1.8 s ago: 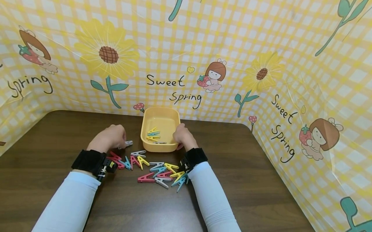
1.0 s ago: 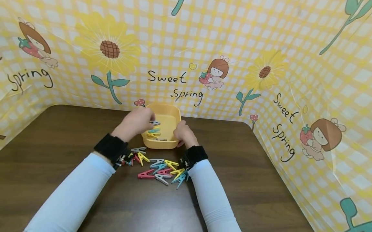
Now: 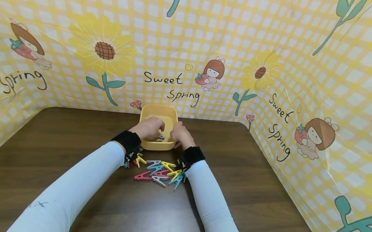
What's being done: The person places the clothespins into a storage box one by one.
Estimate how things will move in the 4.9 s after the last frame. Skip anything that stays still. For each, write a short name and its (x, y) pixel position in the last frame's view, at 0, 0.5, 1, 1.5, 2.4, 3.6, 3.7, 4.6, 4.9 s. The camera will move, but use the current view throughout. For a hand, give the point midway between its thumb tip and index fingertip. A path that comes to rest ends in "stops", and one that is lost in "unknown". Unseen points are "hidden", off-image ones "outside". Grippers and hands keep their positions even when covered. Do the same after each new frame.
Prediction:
red clothespin: (111, 155) (111, 155) (111, 155) (111, 155) (110, 155) (112, 154) (113, 154) (111, 144) (113, 137)
left hand: (155, 133) (156, 124) (127, 124) (102, 147) (101, 156) (104, 155) (104, 154) (101, 146) (105, 140)

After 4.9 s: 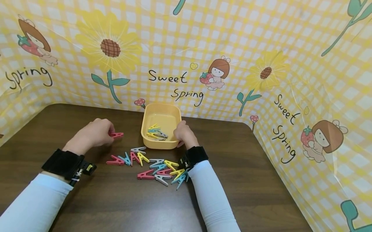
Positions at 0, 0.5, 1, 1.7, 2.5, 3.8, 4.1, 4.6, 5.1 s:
red clothespin: (117, 135) (153, 114) (164, 116) (161, 121) (158, 124) stops
left hand: (109, 138) (145, 117) (155, 116) (155, 120) (157, 113) (129, 133) (132, 144) (134, 150) (133, 153)

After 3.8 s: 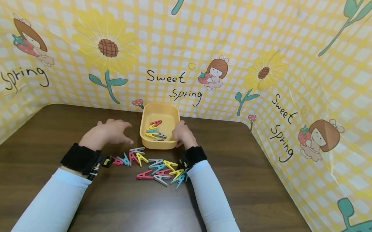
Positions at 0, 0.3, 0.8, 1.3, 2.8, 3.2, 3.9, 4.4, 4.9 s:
gray clothespin: (137, 150) (137, 150) (140, 150) (140, 153) (136, 149) (133, 146) (140, 126) (155, 115) hidden
left hand: (127, 134) (131, 145) (133, 150) (132, 154) (132, 152) (130, 148) (139, 126) (147, 114) (150, 115)

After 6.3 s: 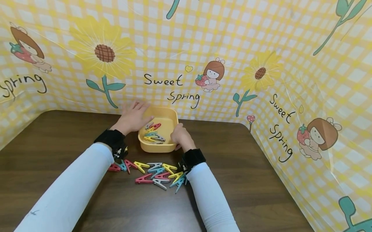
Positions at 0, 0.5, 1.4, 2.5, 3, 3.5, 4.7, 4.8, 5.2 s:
red clothespin: (114, 168) (114, 168) (113, 167) (115, 161) (116, 157) (130, 146) hidden hidden (162, 131)
left hand: (146, 110) (135, 105) (105, 164) (107, 160) (109, 157) (124, 148) (155, 127) (155, 129) (157, 130)

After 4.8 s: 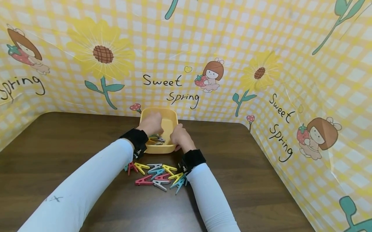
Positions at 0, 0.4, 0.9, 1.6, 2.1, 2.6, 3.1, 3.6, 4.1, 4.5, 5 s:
blue clothespin: (126, 168) (126, 168) (126, 168) (126, 168) (126, 168) (126, 168) (124, 165) (120, 162) (128, 153) (129, 141) (160, 132)
left hand: (155, 130) (156, 131) (156, 131) (142, 114) (122, 120) (115, 145) (120, 156) (122, 155) (121, 153) (121, 145) (148, 133)

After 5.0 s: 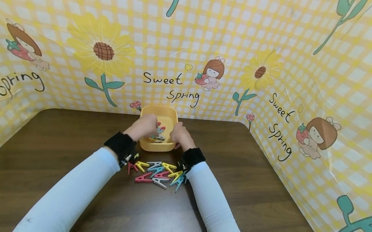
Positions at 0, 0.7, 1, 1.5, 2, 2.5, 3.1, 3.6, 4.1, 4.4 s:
left hand: (148, 131) (157, 129) (159, 122) (136, 108) (138, 124) stops
right hand: (171, 127) (172, 127) (171, 127) (171, 127) (171, 127) (171, 127) (166, 117) (172, 161) (167, 163) (164, 165)

